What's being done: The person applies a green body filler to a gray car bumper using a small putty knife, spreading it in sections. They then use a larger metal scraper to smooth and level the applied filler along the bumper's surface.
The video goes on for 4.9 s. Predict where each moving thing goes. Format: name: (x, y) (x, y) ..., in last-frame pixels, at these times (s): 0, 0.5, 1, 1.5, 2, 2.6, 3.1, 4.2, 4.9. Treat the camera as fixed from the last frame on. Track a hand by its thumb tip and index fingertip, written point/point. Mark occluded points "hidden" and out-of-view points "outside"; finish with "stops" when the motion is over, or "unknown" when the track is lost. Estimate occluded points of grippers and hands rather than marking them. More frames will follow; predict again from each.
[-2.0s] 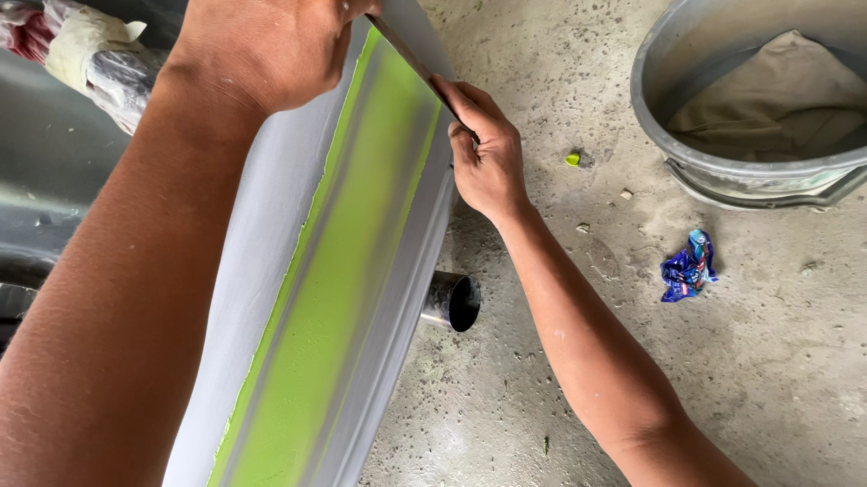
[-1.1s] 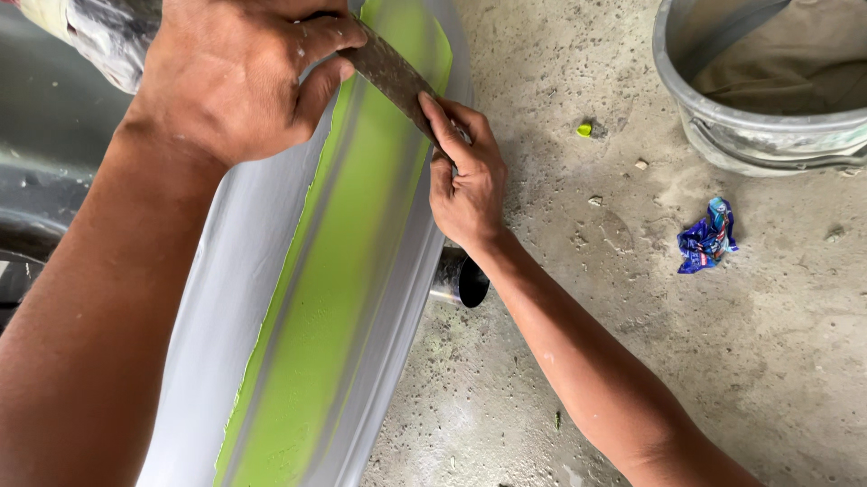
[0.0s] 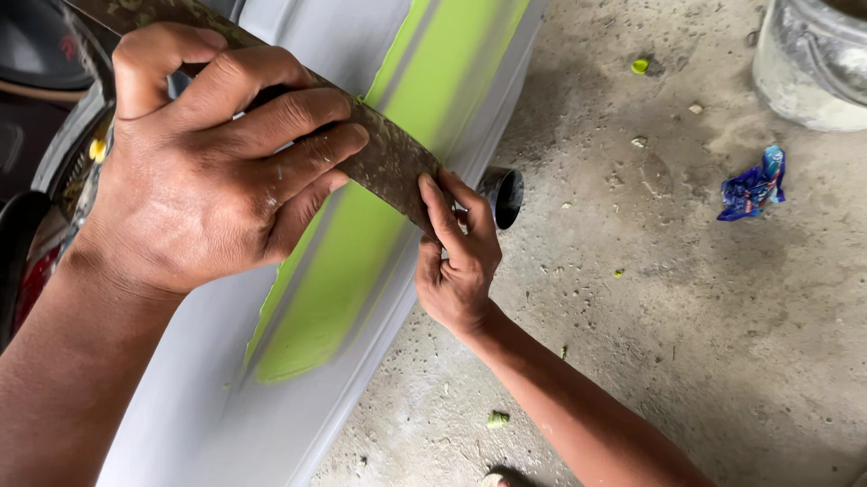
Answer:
long tapered metal scraper: (305, 92) (199, 216) (150, 354) (97, 460) (76, 394) outside (91, 276) outside outside
left hand: (359, 148)/(365, 135) (280, 289)/(301, 261) (213, 411)/(246, 374) outside/(202, 457) (203, 433)/(225, 424) outside (265, 387)/(288, 348) outside outside
right hand: (453, 238)/(430, 190) (397, 322)/(386, 282) (347, 408)/(339, 368) (325, 457)/(303, 431) (349, 408)/(327, 388) (310, 442)/(284, 449) (422, 339)/(390, 311) outside (562, 18)/outside

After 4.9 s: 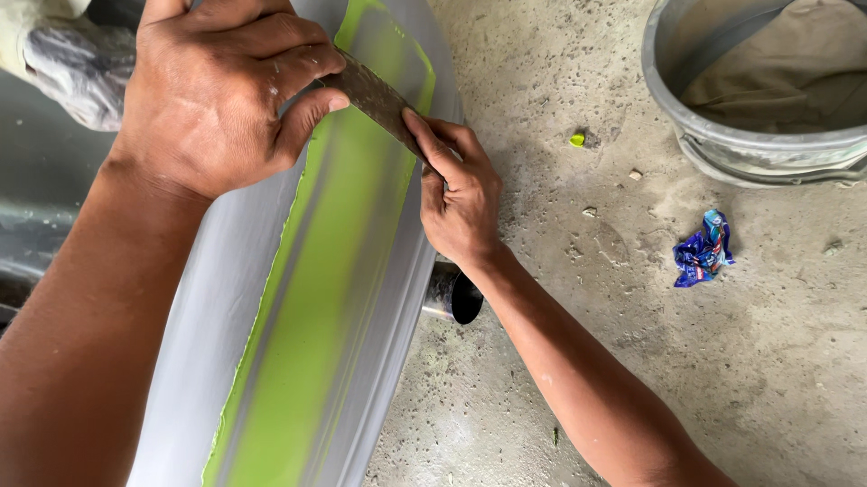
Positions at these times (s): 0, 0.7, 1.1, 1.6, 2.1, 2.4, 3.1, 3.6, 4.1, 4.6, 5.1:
long tapered metal scraper: (358, 81) (291, 213) (178, 292) (108, 452) outside outside outside (391, 20) (382, 9) (366, 35) (337, 120)
left hand: (356, 88)/(340, 65) (308, 265)/(296, 225) (277, 369)/(260, 337) outside/(212, 481) outside outside outside outside outside (308, 23)/(346, 8) (304, 95)/(322, 97)
right hand: (445, 178)/(413, 120) (410, 285)/(376, 251) (381, 358)/(351, 334) outside/(319, 440) outside outside outside (460, 105)/(435, 63) (460, 115)/(426, 54) (447, 139)/(416, 79) (431, 185)/(400, 150)

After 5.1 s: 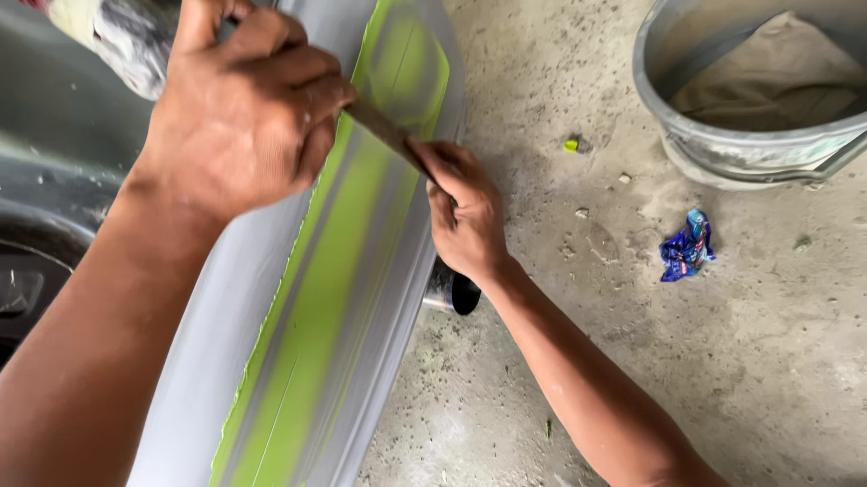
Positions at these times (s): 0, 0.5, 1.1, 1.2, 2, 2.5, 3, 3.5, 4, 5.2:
long tapered metal scraper: (363, 114) (408, 17) (400, 30) (397, 46) (403, 95) (413, 26) (399, 68) (366, 184) (326, 295) outside
left hand: (339, 88)/(353, 90) outside (363, 18)/(389, 9) (359, 37)/(383, 26) (401, 82)/(389, 82) unknown
right hand: (443, 179)/(417, 145) (469, 105)/(443, 53) (467, 128)/(441, 67) (466, 141)/(438, 80) (471, 170)/(449, 133) (469, 109)/(449, 62) (463, 151)/(440, 105) (434, 251)/(412, 210) (403, 335)/(378, 306) outside

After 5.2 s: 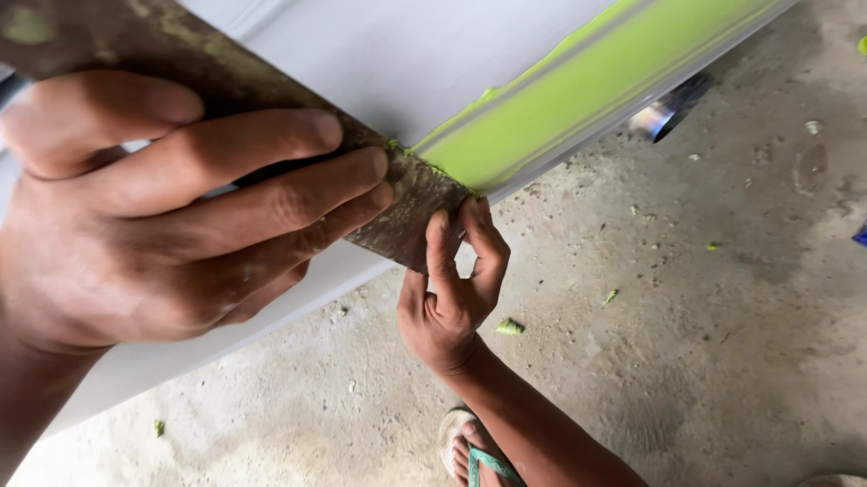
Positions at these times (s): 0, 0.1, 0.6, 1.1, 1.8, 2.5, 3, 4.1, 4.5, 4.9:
long tapered metal scraper: (237, 88) (209, 122) (114, 190) outside outside outside outside outside outside (169, 104)
left hand: (302, 184)/(372, 176) (299, 207)/(342, 189) (216, 270)/(263, 255) outside outside outside outside (742, 0)/outside (516, 143)/(495, 104) (332, 248)/(344, 201)
right hand: (434, 254)/(441, 226) (418, 267)/(419, 239) (366, 291)/(352, 263) (742, 100)/outside outside outside outside (617, 152)/(651, 88) (508, 218)/(520, 178) (422, 274)/(427, 237)

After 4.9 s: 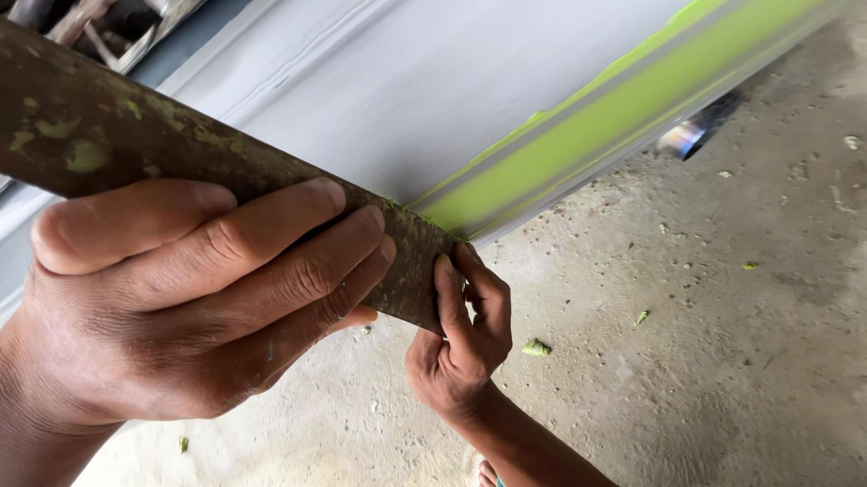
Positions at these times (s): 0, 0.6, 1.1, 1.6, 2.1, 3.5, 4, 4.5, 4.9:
long tapered metal scraper: (217, 160) (175, 394) (712, 311) outside outside outside outside outside outside
left hand: (363, 293)/(373, 246) (323, 405)/(295, 425) (645, 337)/(665, 324) (825, 333)/(866, 325) (778, 376)/(817, 365) (838, 359)/(842, 346) outside outside outside
right hand: (443, 307)/(448, 271) (449, 379)/(392, 366) (824, 309)/(788, 327) outside outside unknown

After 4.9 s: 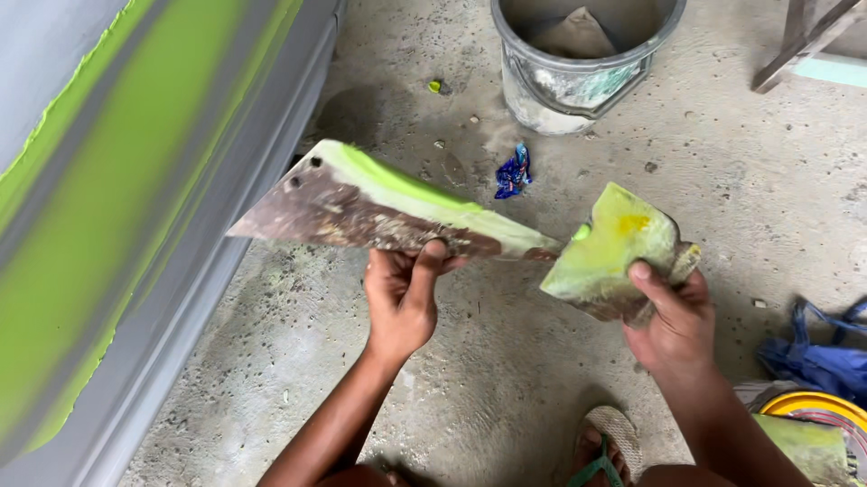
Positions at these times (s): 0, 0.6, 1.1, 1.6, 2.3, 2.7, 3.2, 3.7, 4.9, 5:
long tapered metal scraper: (379, 216) (470, 255) (487, 261) (499, 269) (416, 231) (441, 232) (485, 254) (468, 283) (478, 334) (476, 338)
small green-stained putty knife: (618, 254) (568, 232) (646, 193) (608, 200) (571, 276) (505, 330) (599, 245) (541, 183) (513, 247) (506, 255)
left hand: (438, 256)/(417, 289) (517, 303)/(503, 304) (495, 305)/(497, 311) (508, 319)/(495, 325) (426, 267)/(426, 249) (439, 277)/(442, 241) (472, 296)/(487, 264) (473, 305)/(513, 283) (498, 299)/(515, 291) (493, 296)/(506, 286)
right hand: (638, 281)/(645, 263) (577, 250)/(578, 244) (653, 226)/(656, 168) (626, 231)/(628, 187) (588, 279)/(585, 237) (515, 326)/(497, 301) (604, 264)/(571, 225) (568, 204)/(576, 189) (533, 252)/(555, 212) (523, 261)/(544, 219)

